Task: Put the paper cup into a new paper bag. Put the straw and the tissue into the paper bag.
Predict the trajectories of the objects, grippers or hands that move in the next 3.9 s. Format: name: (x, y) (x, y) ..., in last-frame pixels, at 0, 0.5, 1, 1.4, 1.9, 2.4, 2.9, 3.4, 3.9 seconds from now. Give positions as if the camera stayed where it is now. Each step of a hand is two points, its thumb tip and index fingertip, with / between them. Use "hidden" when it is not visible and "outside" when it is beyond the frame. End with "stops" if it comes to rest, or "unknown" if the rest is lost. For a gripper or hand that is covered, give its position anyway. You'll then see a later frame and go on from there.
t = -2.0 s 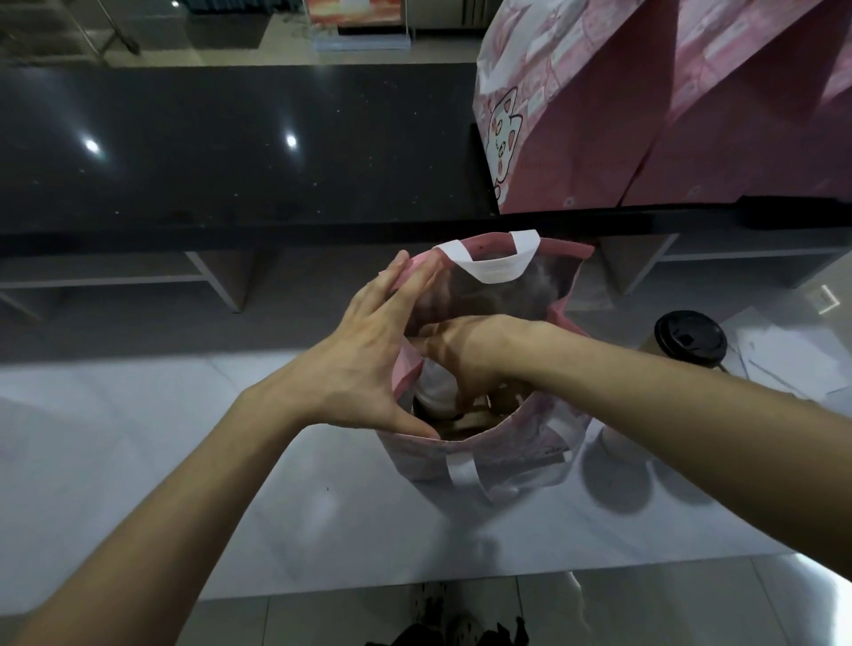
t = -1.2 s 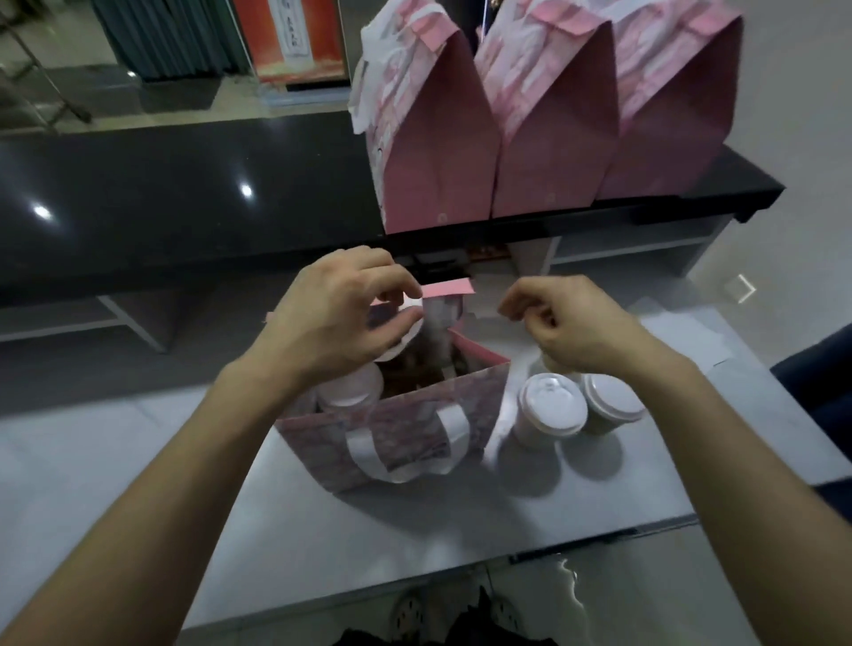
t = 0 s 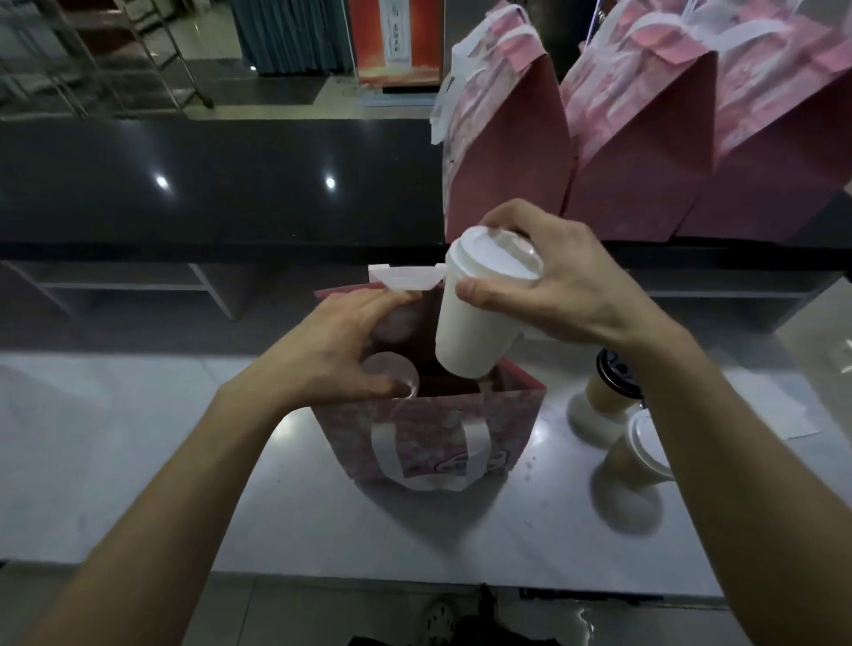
white paper cup with white lid: (483, 301) (436, 344) (449, 382) (450, 381) (440, 391) (448, 380) stops
left hand: (407, 386)/(414, 289) (410, 414)/(399, 272) (412, 415)/(413, 276) (411, 413)/(417, 279) (407, 408)/(417, 290) (402, 358)/(407, 323) (549, 343)/(540, 311) (673, 376)/(654, 346) (672, 403)/(648, 374)
right hand: (464, 279)/(478, 232) (433, 383)/(421, 308) (467, 391)/(432, 329) (466, 385)/(430, 322) (452, 393)/(426, 343) (458, 348)/(452, 318) (640, 321)/(625, 309) (726, 401)/(722, 389) (687, 431)/(697, 429)

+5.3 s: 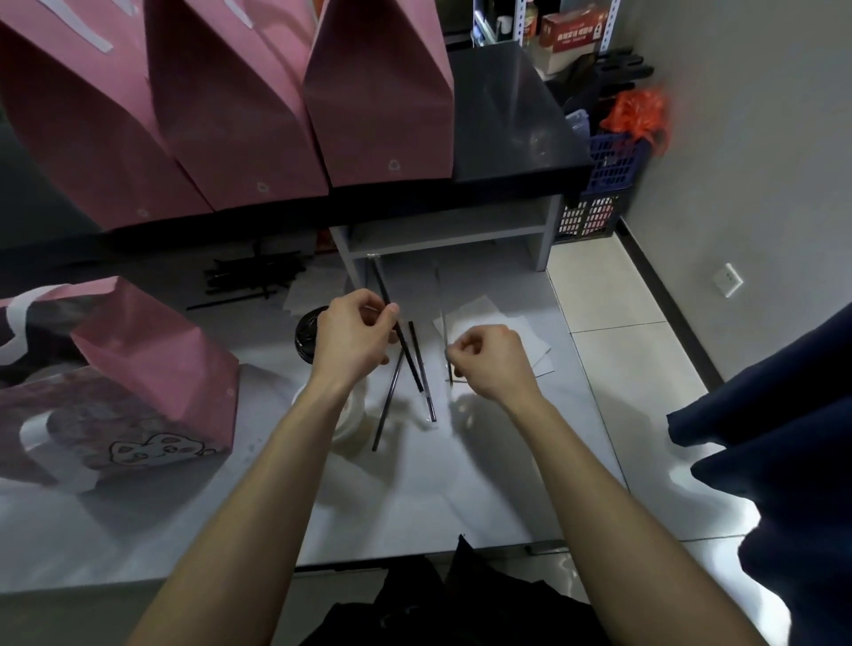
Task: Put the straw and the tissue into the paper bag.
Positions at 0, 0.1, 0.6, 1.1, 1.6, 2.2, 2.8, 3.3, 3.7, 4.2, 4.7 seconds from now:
wrapped black straws: (398, 328) (411, 328) (411, 299) (454, 286) (409, 263) (407, 247) (409, 267) (403, 247) (420, 261) (388, 230) (180, 180)
white tissues: (499, 330) (499, 330) (482, 335) (479, 324) (441, 291) (472, 300) (482, 283) (498, 294) (453, 297) (423, 267) (207, 238)
left hand: (392, 303)/(391, 313) (403, 305)/(400, 316) (414, 293)/(421, 305) (473, 328)/(466, 296) (428, 279)/(418, 280) (454, 281)/(447, 269) (466, 264)/(457, 269) (428, 237)/(427, 247) (424, 233)/(456, 227) (385, 197)/(424, 203) (131, 171)/(148, 151)
right hand: (456, 354)/(457, 364) (443, 342)/(449, 354) (490, 368)/(498, 363) (493, 321)/(491, 324) (491, 381)/(496, 376) (542, 268)/(533, 275) (507, 277)/(509, 266) (523, 276)/(518, 284) (465, 279)/(457, 286) (407, 267)/(423, 284) (212, 217)/(223, 226)

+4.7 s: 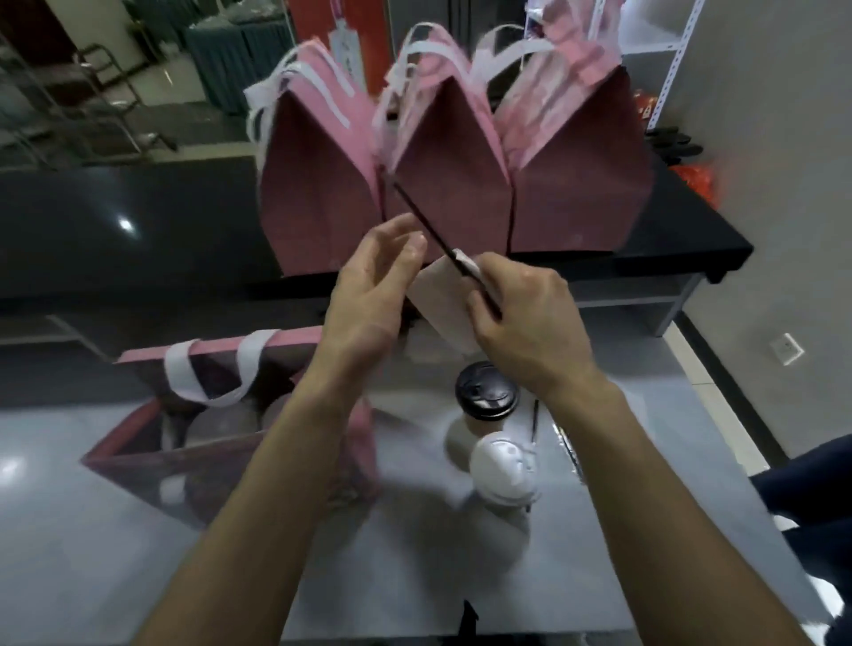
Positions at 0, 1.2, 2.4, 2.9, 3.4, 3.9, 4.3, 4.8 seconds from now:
pink cat-print bag with white handles: (226, 433) (346, 438) (339, 416) (335, 404) (344, 404) (351, 407) stops
wrapped black straws: (449, 250) (227, 365) hidden hidden hidden hidden hidden hidden
white tissues: (446, 300) (265, 382) hidden hidden hidden hidden hidden hidden
left hand: (417, 241)/(420, 222) (153, 499)/(146, 319) (141, 483)/(174, 402) (184, 409)/(154, 370) (188, 393)/(208, 337) (178, 406)/(187, 359) (191, 381)/(169, 356) (193, 381)/(186, 352)
right hand: (471, 285)/(475, 292) (289, 360)/(279, 358) (322, 437)/(326, 399) (321, 402)/(343, 376) (331, 396)/(330, 344) (350, 383)/(320, 356) (352, 383)/(326, 345) (325, 377)/(332, 350)

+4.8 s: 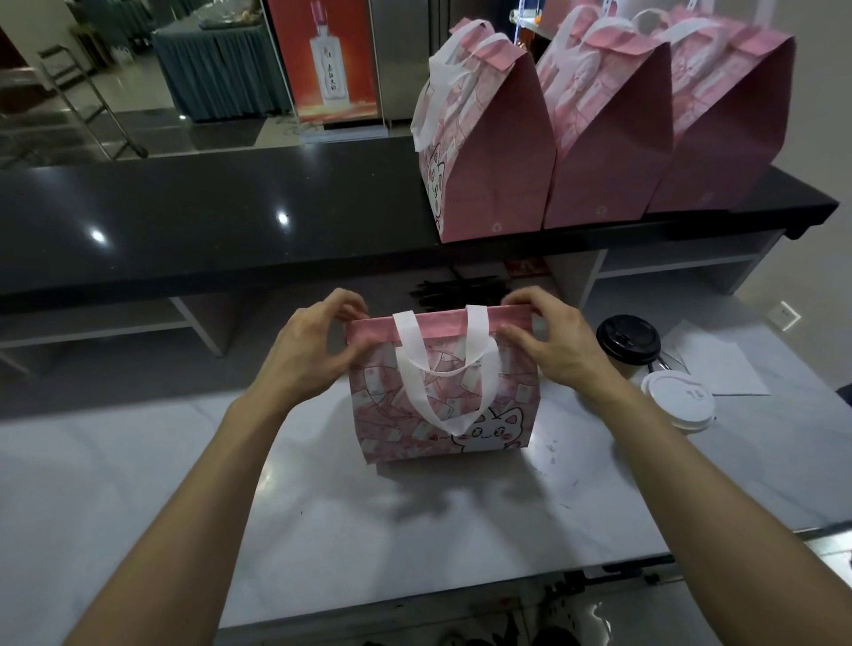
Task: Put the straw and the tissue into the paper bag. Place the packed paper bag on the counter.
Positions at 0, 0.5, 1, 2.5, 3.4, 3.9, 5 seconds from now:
pink cat-print bag with white handles: (443, 384) (440, 389) (436, 394) (429, 391) (406, 393) (396, 384) (350, 208)
left hand: (378, 342)/(367, 315) (367, 341)/(362, 339) (361, 347)/(356, 341) (370, 358)/(374, 339) (328, 395)/(330, 345) (408, 504)/(360, 413) (325, 275)/(273, 201)
right hand: (502, 330)/(507, 304) (508, 333)/(511, 328) (511, 346)/(518, 340) (496, 353)/(499, 340) (472, 456)/(470, 371) (436, 498)/(452, 379) (363, 280)/(375, 175)

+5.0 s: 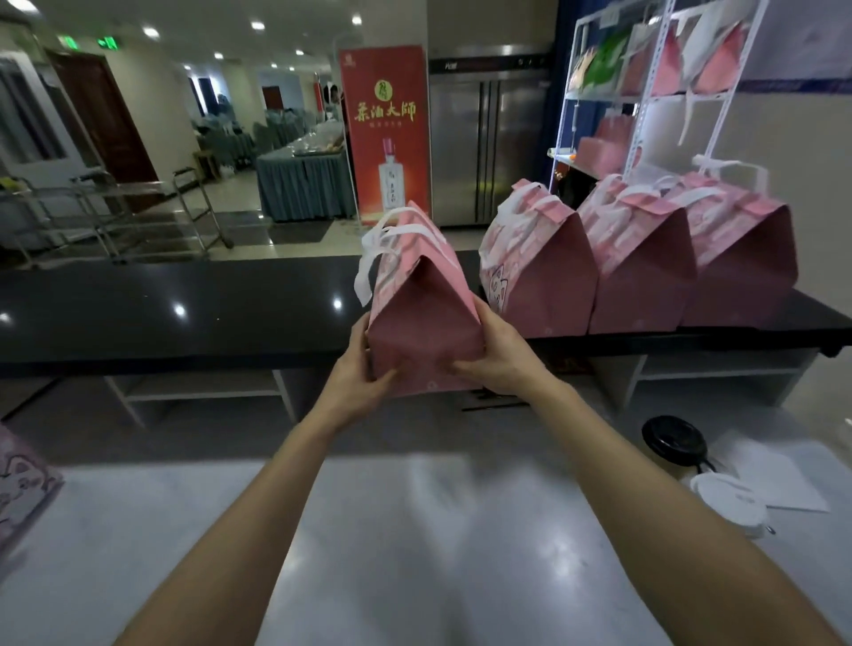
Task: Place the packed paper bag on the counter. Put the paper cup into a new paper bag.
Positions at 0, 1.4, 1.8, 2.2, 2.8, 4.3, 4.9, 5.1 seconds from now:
pink cat-print bag with white handles: (421, 306) (444, 275) (450, 270) stops
pink cat-print bag with white handles: (23, 486) (23, 486) (23, 486) (23, 486) outside (421, 471) (497, 461) (500, 457)
left hand: (417, 362)/(381, 305) (438, 329)/(401, 270) (340, 423)/(335, 386) (127, 552)/(123, 517) outside (334, 459)/(344, 456) (427, 410)/(413, 418) (411, 371)/(398, 376)
right hand: (443, 368)/(457, 289) (474, 441)/(482, 411) (400, 450)/(404, 416) (210, 505)/(214, 468) outside (526, 524)/(535, 488) (618, 438)/(599, 425) (587, 371)/(573, 366)

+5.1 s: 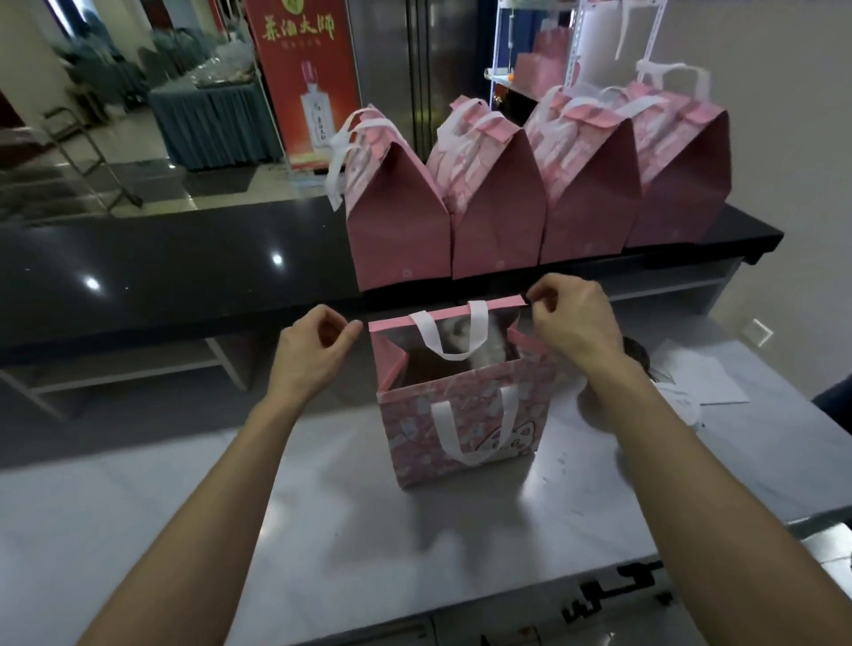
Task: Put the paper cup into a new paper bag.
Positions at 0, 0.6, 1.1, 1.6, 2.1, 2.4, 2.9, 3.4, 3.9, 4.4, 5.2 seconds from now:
pink cat-print bag with white handles: (463, 397) (462, 397) (462, 397) (462, 397) (462, 397) (462, 394) (467, 385) (457, 385) (458, 387) (489, 394) (489, 394)
brown paper cup with black lid: (634, 356) (634, 356) (634, 356) (634, 356) (604, 315) (569, 248) (473, 330) (411, 380) (421, 401) hidden hidden
brown paper cup with white lid: (676, 408) (676, 408) (676, 408) (676, 408) (676, 408) (676, 408) (676, 408) (676, 408) (676, 408) (676, 408) (599, 296)
left hand: (362, 323)/(348, 329) (404, 270)/(359, 287) (390, 286)/(354, 290) (475, 308)/(468, 298) (457, 307)/(457, 308) (420, 366)/(425, 353) (450, 406)/(411, 284) (435, 418)/(398, 288) (432, 405)/(404, 291) (536, 320)/(538, 306) (482, 345)/(478, 335)
right hand: (543, 302)/(529, 298) (428, 236)/(445, 220) (432, 239)/(448, 223) (581, 306)/(564, 298) (584, 322)/(595, 289) (545, 243)/(543, 220) (469, 358)/(442, 312) (418, 408)/(386, 356) (434, 427)/(396, 386) (611, 329)/(583, 325) (570, 304)/(559, 261)

